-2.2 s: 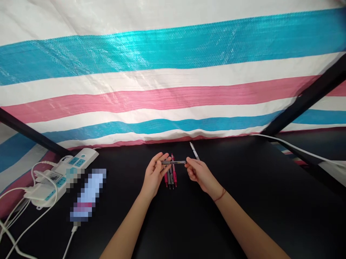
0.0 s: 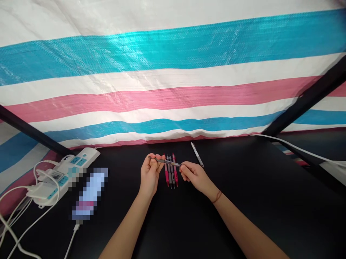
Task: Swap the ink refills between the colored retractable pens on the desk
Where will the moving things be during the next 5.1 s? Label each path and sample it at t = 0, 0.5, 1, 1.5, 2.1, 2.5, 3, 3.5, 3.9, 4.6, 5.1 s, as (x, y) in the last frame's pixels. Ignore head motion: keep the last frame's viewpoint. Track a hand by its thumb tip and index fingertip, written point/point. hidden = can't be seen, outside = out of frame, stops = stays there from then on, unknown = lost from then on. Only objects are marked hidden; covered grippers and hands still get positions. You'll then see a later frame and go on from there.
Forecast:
gray retractable pen: (168, 163) (167, 163) (173, 160) (177, 159) (180, 163) (179, 160) (178, 161) (178, 161) (174, 157) (174, 158) (179, 157)
left hand: (157, 157)/(155, 158) (157, 157)/(156, 157) (159, 157)/(158, 156) (165, 163)/(168, 158) (169, 167)/(172, 165) (167, 164)/(169, 162) (167, 165)/(170, 162) (167, 165)/(170, 163) (164, 163)/(167, 161) stops
right hand: (180, 165)/(182, 176) (180, 167)/(183, 179) (185, 161)/(182, 165) (190, 156)/(187, 156) (190, 154)/(193, 163) (190, 156)/(189, 160) (189, 156)/(189, 158) (189, 157)/(189, 162) (200, 152)/(200, 152) (203, 152)/(204, 151) (199, 152)/(200, 152)

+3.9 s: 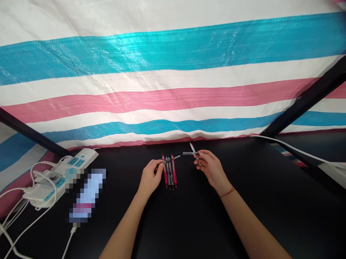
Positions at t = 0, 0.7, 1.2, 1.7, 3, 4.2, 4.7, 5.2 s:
gray retractable pen: (172, 159) (172, 160) (178, 159) (177, 161) (178, 162) stops
right hand: (199, 154)/(199, 154) (202, 154)/(203, 153) (198, 153)/(199, 153) (189, 159)/(190, 157) (187, 163)/(188, 162) (187, 164)/(187, 166) (188, 163)/(188, 167) (188, 161)/(187, 164)

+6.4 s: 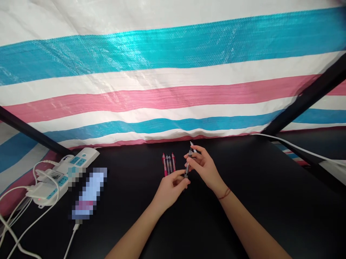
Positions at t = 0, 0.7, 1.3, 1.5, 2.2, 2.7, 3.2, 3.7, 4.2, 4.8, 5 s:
gray retractable pen: (188, 168) (190, 173) (190, 173) (190, 174) (189, 176) (188, 172) (173, 157) (186, 153) (199, 152) stops
red retractable pen: (174, 163) (174, 163) (174, 163) (174, 163) (174, 163) (174, 163) (174, 163) (174, 163) (174, 163) (178, 171) (181, 171)
left hand: (188, 181)/(189, 174) (192, 182)/(190, 178) (193, 182)/(191, 179) (192, 181)/(191, 180) (191, 182)/(191, 181) (190, 181)/(190, 182) (179, 169)/(178, 168) (171, 166)/(174, 165) (173, 173)/(176, 170) (170, 173)/(173, 163) (171, 172)/(173, 164)
right hand: (188, 158)/(190, 150) (186, 161)/(187, 154) (185, 162)/(185, 155) (185, 163)/(185, 155) (186, 163)/(186, 157) (185, 162)/(186, 154) (177, 173)/(177, 172) (186, 160)/(190, 168) (201, 157)/(204, 162) (174, 172)/(173, 174) (178, 171)/(177, 175)

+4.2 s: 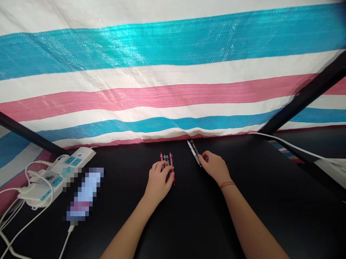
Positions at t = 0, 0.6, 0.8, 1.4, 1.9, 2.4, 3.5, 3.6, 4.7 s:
red retractable pen: (172, 165) (175, 171) (178, 171) (177, 161) (174, 161) (168, 161) (163, 162) (161, 161) (170, 160)
left hand: (171, 173)/(174, 170) (168, 172)/(170, 163) (168, 172)/(171, 163) (168, 167)/(171, 164) (166, 164)/(165, 161) (155, 158)/(158, 155) (149, 157)/(151, 158) (149, 156)/(151, 157) (156, 158)/(156, 157)
right hand: (199, 156)/(202, 162) (172, 171)/(171, 174) (176, 170)/(175, 174) (184, 157)/(185, 169) (190, 153)/(190, 163) (182, 160)/(183, 172) (177, 166)/(173, 165) (178, 164)/(173, 165) (183, 159)/(183, 159)

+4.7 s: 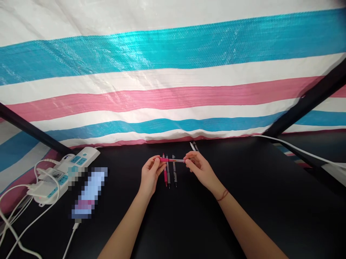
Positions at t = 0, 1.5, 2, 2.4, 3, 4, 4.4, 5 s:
red retractable pen: (173, 160) (163, 158) (168, 159) (172, 158) (176, 160) stops
left hand: (159, 158)/(159, 157) (151, 156)/(151, 156) (155, 156)/(154, 156) (155, 156)/(154, 157) (164, 160)/(164, 159) (160, 158)/(160, 158) stops
right hand: (186, 160)/(185, 160) (197, 157)/(195, 156) (193, 156)/(195, 155) (193, 155)/(195, 155) (188, 156)/(191, 164) (187, 159)/(187, 158) (185, 162)/(185, 159) (185, 162)/(185, 158)

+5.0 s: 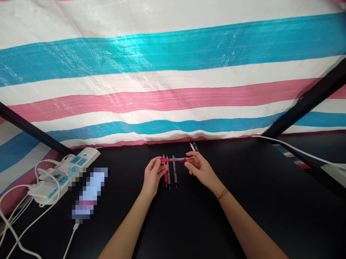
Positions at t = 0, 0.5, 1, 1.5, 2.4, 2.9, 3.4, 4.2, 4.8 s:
red retractable pen: (176, 160) (175, 161) (176, 162) (176, 162) (189, 175) (190, 179) stops
left hand: (161, 159)/(160, 158) (161, 159)/(162, 160) (163, 161)/(163, 160) (163, 161)/(163, 161) (194, 186)/(194, 178) (194, 185)/(195, 180) (194, 185)/(196, 184) stops
right hand: (185, 163)/(185, 159) (187, 160)/(187, 165) (188, 157)/(189, 167) (188, 158)/(189, 165) (187, 161)/(189, 156) stops

